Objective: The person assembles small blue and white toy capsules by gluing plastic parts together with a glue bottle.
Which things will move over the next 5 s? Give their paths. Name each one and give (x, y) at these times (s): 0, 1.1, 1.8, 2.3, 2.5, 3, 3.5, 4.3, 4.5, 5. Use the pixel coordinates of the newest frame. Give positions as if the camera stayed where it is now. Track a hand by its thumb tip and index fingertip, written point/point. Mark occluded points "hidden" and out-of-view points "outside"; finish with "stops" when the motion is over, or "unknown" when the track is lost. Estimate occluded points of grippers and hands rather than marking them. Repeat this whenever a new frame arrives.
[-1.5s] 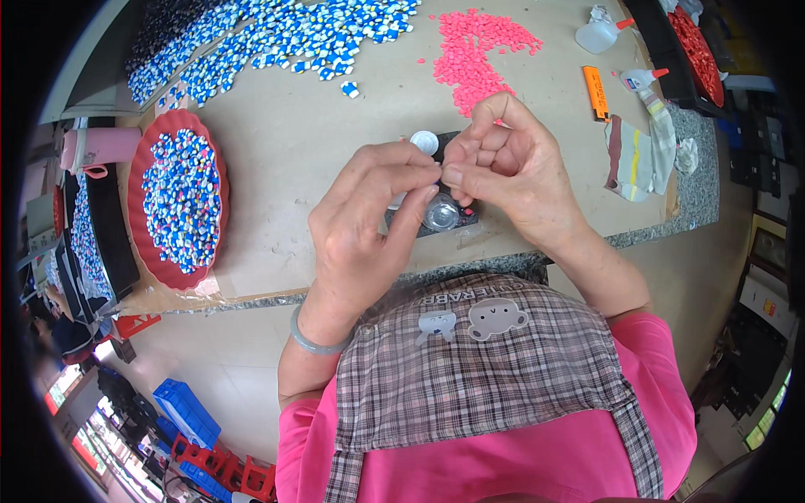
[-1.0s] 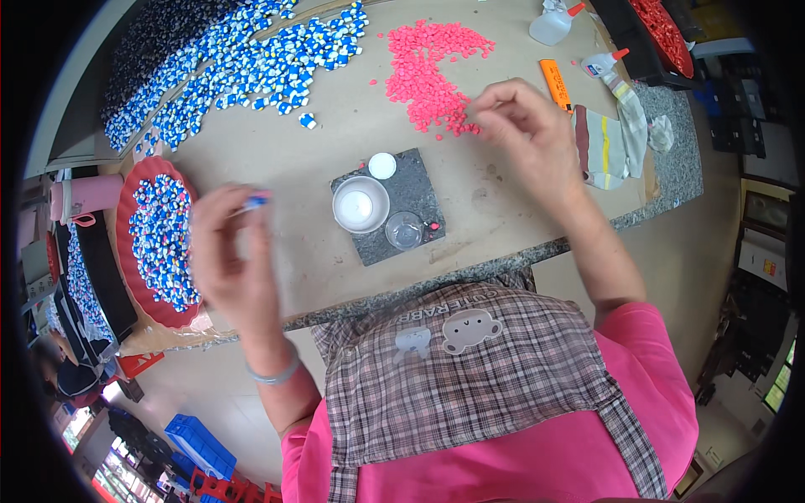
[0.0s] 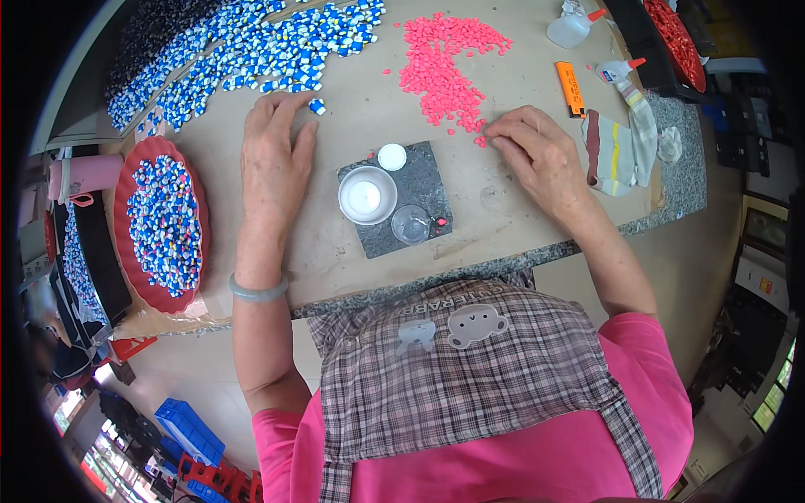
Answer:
blue and white toy capsule: (317, 107) (426, 138) (420, 147) (419, 168) (391, 167) (363, 178) (393, 185) (399, 205) (414, 180) (414, 180)
small pink plastic piece: hidden (463, 143) (454, 147) (453, 163) (449, 201) (438, 226) (435, 229) (439, 181) (477, 139) (485, 148)
left hand: (307, 126)/(308, 96) (443, 148)/(446, 137) (442, 152)/(440, 144) (434, 184)/(441, 169) (383, 177)/(402, 152) (349, 191)/(356, 162) (379, 205)/(374, 171) (359, 193)/(365, 174) (323, 167)/(327, 149) (408, 172)/(426, 158)
right hand: (502, 141)/(500, 132) (471, 149)/(470, 138) (461, 149)/(457, 138) (455, 169)/(455, 158) (454, 202)/(454, 200) (444, 224)/(451, 224) (442, 222)/(450, 221) (447, 175)/(442, 188) (479, 141)/(472, 151) (491, 146)/(486, 151)

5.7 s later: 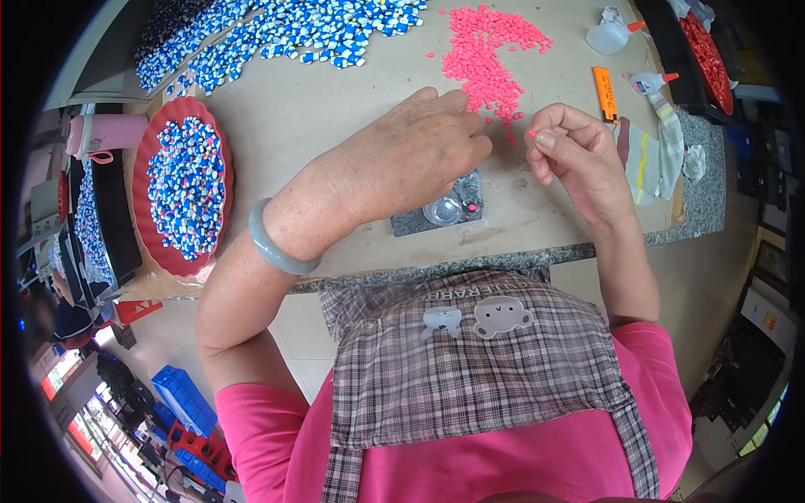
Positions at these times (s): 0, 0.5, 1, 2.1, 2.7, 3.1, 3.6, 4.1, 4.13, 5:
blue and white toy capsule: hidden hidden (441, 121) (461, 164) hidden hidden hidden hidden hidden hidden
small pink plastic piece: (525, 138) (526, 138) (506, 152) hidden hidden hidden hidden hidden hidden hidden
left hand: (447, 161)/(459, 157) (449, 154)/(461, 143) (435, 134)/(448, 107) (448, 166)/(460, 148) (167, 194)/(157, 177) (270, 131)/(267, 107) (346, 71)/(347, 50) (352, 62)/(357, 53) (352, 62)/(357, 52) (474, 130)/(468, 113)

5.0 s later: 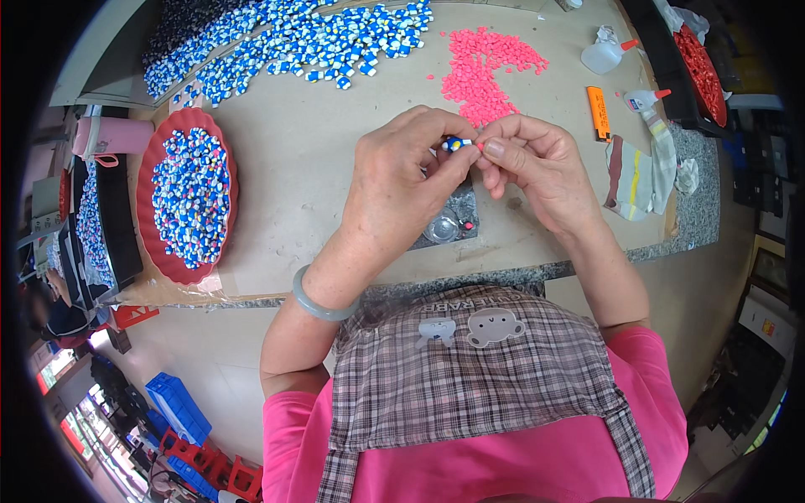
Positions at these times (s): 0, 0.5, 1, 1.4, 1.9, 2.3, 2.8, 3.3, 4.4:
blue and white toy capsule: (455, 143) (437, 150) (417, 157) (376, 163) (388, 172) (435, 186) (444, 182) (443, 176) hidden
small pink plastic piece: (479, 146) (470, 151) (468, 170) (465, 223) (465, 208) (466, 194) (457, 183) (454, 178) hidden
left hand: (471, 152)/(466, 135) (456, 160)/(467, 140) (425, 171)/(427, 154) (370, 175)/(376, 145) (385, 185)/(389, 159) (428, 200)/(430, 173) (441, 194)/(441, 168) (437, 190)/(442, 163) (278, 146)/(276, 123)
right hand: (491, 142)/(476, 142) (478, 151)/(469, 150) (473, 164)/(472, 172) (469, 224)/(474, 224) (472, 224)/(478, 219) (469, 194)/(466, 196) (463, 179)/(458, 180) (479, 168)/(470, 152) (513, 162)/(514, 157)

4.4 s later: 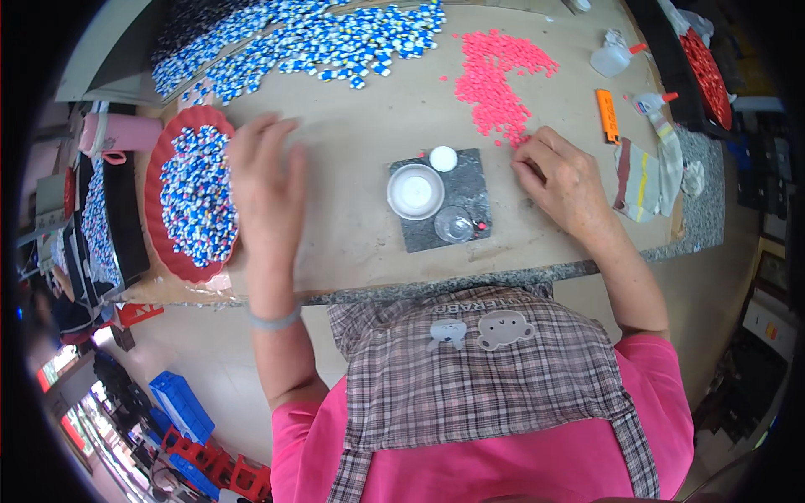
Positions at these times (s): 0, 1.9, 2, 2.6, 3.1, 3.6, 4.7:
blue and white toy capsule: hidden (475, 199) (474, 198) (460, 180) (412, 169) (411, 177) (454, 192)
small pink plastic piece: hidden (504, 208) (504, 208) (496, 179) (487, 222) (476, 230) (463, 186)
left hand: (290, 145)/(289, 122) (493, 204)/(491, 205) (492, 202)/(491, 204) (485, 180)/(481, 176) (406, 171)/(424, 151) (402, 184)/(409, 156) (449, 201)/(449, 181)
right hand: (523, 163)/(524, 158) (511, 204)/(524, 195) (510, 203)/(523, 192) (495, 184)/(505, 174) (491, 225)/(495, 221) (479, 228)/(487, 230) (469, 191)/(470, 192)

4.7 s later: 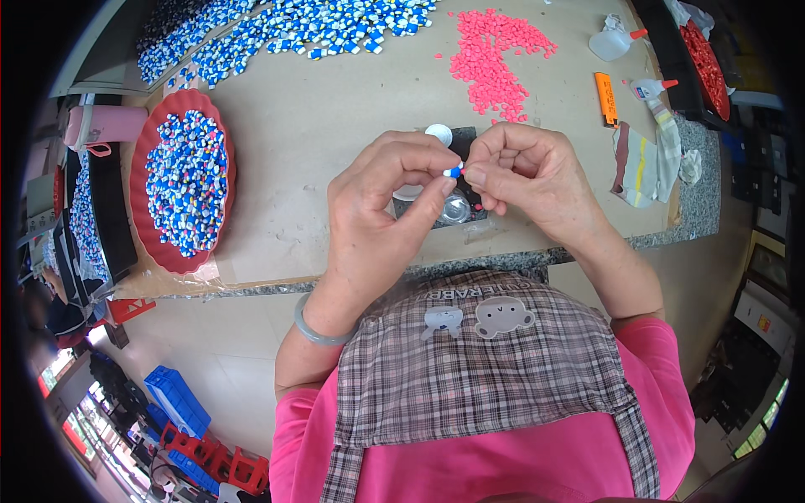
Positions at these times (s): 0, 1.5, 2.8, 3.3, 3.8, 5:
blue and white toy capsule: (453, 171) (262, 145) hidden hidden hidden hidden
small pink plastic piece: (462, 165) (269, 141) hidden hidden hidden hidden
blue and white toy capsule: hidden hidden hidden (358, 66) (381, 98) (386, 132)
left hand: (447, 180)/(448, 159) (262, 156)/(256, 132) (372, 50)/(385, 43) (353, 62)/(367, 49) (366, 94)/(376, 83) (378, 144)/(381, 114)
right hand: (469, 170)/(470, 171) (535, 121)/(536, 115) (493, 144)/(489, 136) (505, 144)/(510, 136) (502, 148)/(505, 144) (477, 210)/(501, 190)

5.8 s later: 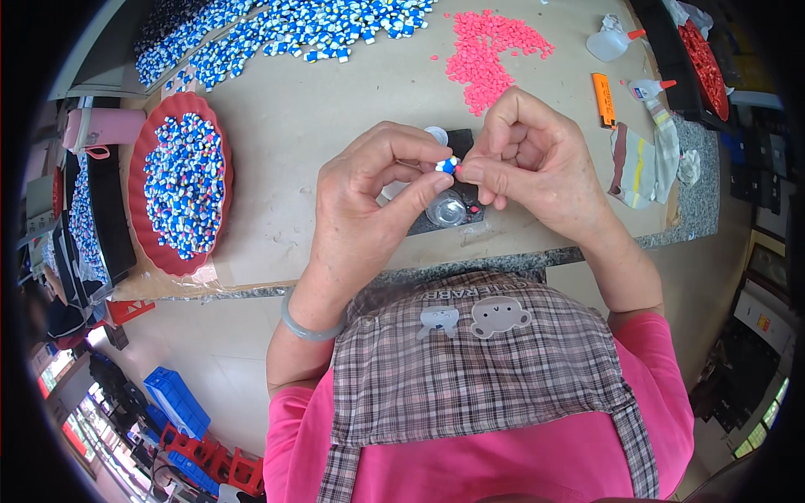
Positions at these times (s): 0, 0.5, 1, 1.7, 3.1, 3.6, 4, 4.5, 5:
blue and white toy capsule: hidden hidden hidden (340, 58) (358, 107) (363, 119) (367, 126) (376, 139) (403, 161)
small pink plastic piece: hidden hidden hidden hidden hidden (489, 165) (486, 181) (470, 212) (468, 211)
left hand: (446, 175)/(441, 152) (434, 183)/(433, 166) (164, 190)/(151, 170) (349, 62)/(344, 53) (356, 112)/(361, 92) (361, 126)/(364, 103) (365, 135)/(368, 111) (370, 146)/(374, 119) (399, 172)/(401, 140)
right hand: (464, 166)/(495, 152) (471, 161)/(492, 153) (529, 127)/(530, 119) (528, 133)/(524, 125) (499, 160)/(497, 151) (495, 167)/(496, 159) (490, 183)/(490, 173) (473, 215)/(493, 189) (472, 212)/(497, 189)

